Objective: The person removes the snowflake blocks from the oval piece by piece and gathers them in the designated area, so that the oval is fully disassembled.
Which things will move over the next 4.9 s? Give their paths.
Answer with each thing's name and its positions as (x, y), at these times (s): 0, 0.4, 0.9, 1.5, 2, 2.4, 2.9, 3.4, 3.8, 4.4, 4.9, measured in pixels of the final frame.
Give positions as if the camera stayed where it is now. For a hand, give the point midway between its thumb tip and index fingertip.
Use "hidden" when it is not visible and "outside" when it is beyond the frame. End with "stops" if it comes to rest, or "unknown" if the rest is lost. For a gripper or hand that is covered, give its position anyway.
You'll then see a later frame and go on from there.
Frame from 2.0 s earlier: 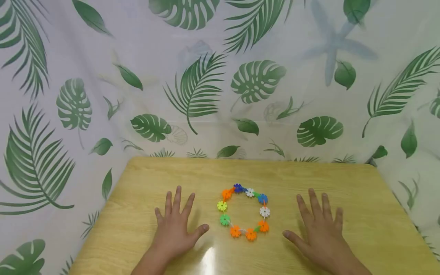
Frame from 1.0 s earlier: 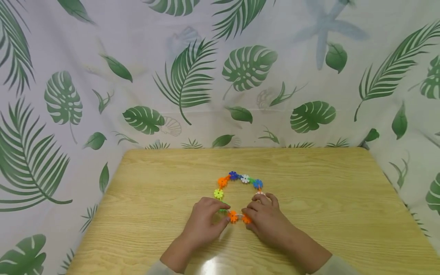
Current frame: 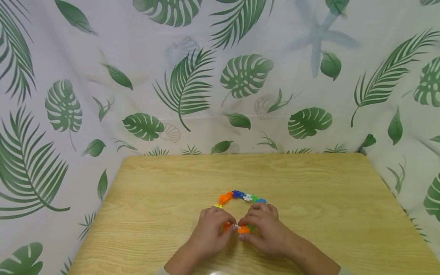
orange snowflake block: (243, 230) (244, 231) (250, 226) (249, 226) (248, 224) (247, 222) (244, 221) (242, 220) (240, 220) (237, 222) (237, 223)
orange snowflake block: hidden hidden hidden hidden hidden (262, 221) (260, 221) (258, 221) (257, 224) (255, 226) (255, 227)
left hand: (242, 219) (242, 220) (237, 221) (237, 228) (240, 218) (247, 215) (246, 213) (245, 212) (244, 213) (242, 214) (242, 216)
right hand: (244, 225) (245, 226) (248, 222) (249, 222) (248, 220) (246, 217) (247, 217) (249, 214) (249, 216) stops

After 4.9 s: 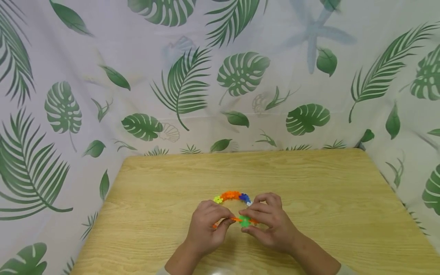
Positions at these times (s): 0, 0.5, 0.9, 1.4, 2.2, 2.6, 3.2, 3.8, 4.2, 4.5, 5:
orange snowflake block: (236, 220) (221, 205) (203, 196) (181, 193) (159, 196) (155, 199) (154, 202) stops
green snowflake block: (245, 222) (250, 216) (254, 217) stops
orange snowflake block: (253, 223) (259, 217) (264, 217) stops
left hand: (241, 213) (227, 199) (209, 192) (189, 190) (167, 191) (164, 192) (163, 194) (163, 195) (163, 195) (163, 195) (175, 192)
right hand: (247, 216) (250, 210) (255, 211) stops

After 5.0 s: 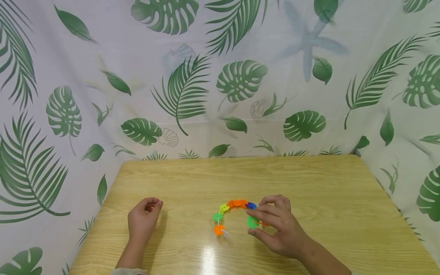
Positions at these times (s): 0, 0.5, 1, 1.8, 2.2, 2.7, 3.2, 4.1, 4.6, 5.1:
ring of colorful snowflake blocks: (239, 215) (238, 214) (238, 214) (239, 212) (239, 212) (240, 211) (240, 211) (241, 211) (247, 210) (250, 210)
green snowflake block: (252, 222) (251, 222) (248, 222) (246, 223) (246, 224) (244, 222) (243, 223) (241, 224) (225, 213) (218, 211)
orange snowflake block: (263, 224) (262, 224) (261, 224) (259, 226) (259, 228) (253, 227) (251, 226) (250, 227) (260, 222) (261, 220)
left hand: (173, 197) (197, 197) (218, 204) (245, 216) (248, 218) (247, 216) (245, 216) (244, 218) (228, 209) (221, 206)
right hand: (253, 215) (251, 215) (250, 216) (247, 217) (246, 218) (251, 220) (253, 222) (252, 222) (260, 217) (262, 216)

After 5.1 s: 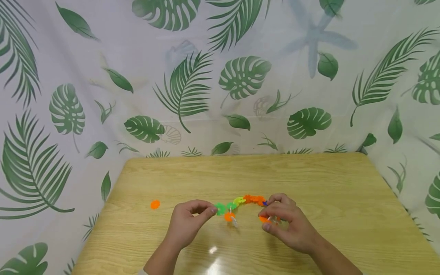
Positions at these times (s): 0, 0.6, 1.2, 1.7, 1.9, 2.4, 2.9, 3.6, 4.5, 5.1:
green snowflake block: (220, 209) (203, 206) (184, 203) (174, 202) (171, 202) (167, 203) (164, 206) stops
left hand: (224, 204) (208, 199) (190, 198) (181, 196) (179, 197) (174, 197) (172, 198) (170, 199) (172, 197) (189, 196)

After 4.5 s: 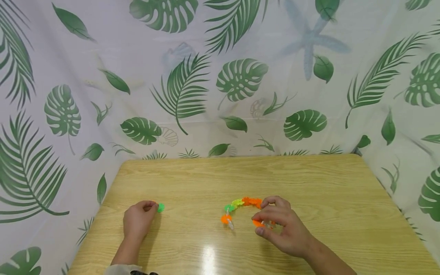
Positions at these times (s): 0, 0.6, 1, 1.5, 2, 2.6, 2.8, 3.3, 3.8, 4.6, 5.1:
ring of colorful snowflake blocks: (249, 210) (249, 210) (248, 211) (247, 212) (247, 211) (244, 208) stops
orange snowflake block: (257, 223) (257, 223) (255, 224) (253, 225) (251, 224) (246, 218) (245, 217) (243, 212) (238, 206) (237, 207) (235, 207)
left hand: (169, 199) (186, 197) (200, 200) (219, 206) (235, 210) (248, 211) (248, 211) (247, 205) (244, 200) (241, 203) (240, 203)
right hand: (259, 219) (258, 218) (256, 219) (255, 220) (252, 219) (248, 214) (247, 213) (246, 208) stops

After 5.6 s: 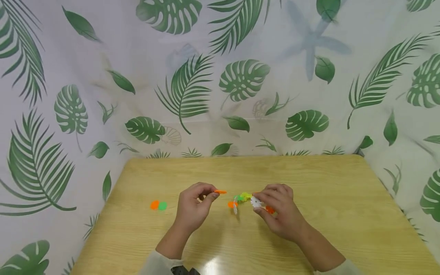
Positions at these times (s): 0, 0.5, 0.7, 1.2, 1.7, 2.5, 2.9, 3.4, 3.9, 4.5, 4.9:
orange snowflake block: (220, 192) (219, 193) (215, 192) (202, 195) (192, 197) (184, 203) stops
left hand: (225, 192) (224, 190) (220, 189) (208, 187) (199, 190) (192, 194) (191, 196) (193, 192) (211, 179) (245, 185) (245, 186)
right hand: (258, 200) (259, 198) (258, 199) (258, 200) (257, 202) (257, 202) (256, 202) (256, 201) (254, 193) (248, 190) (245, 190)

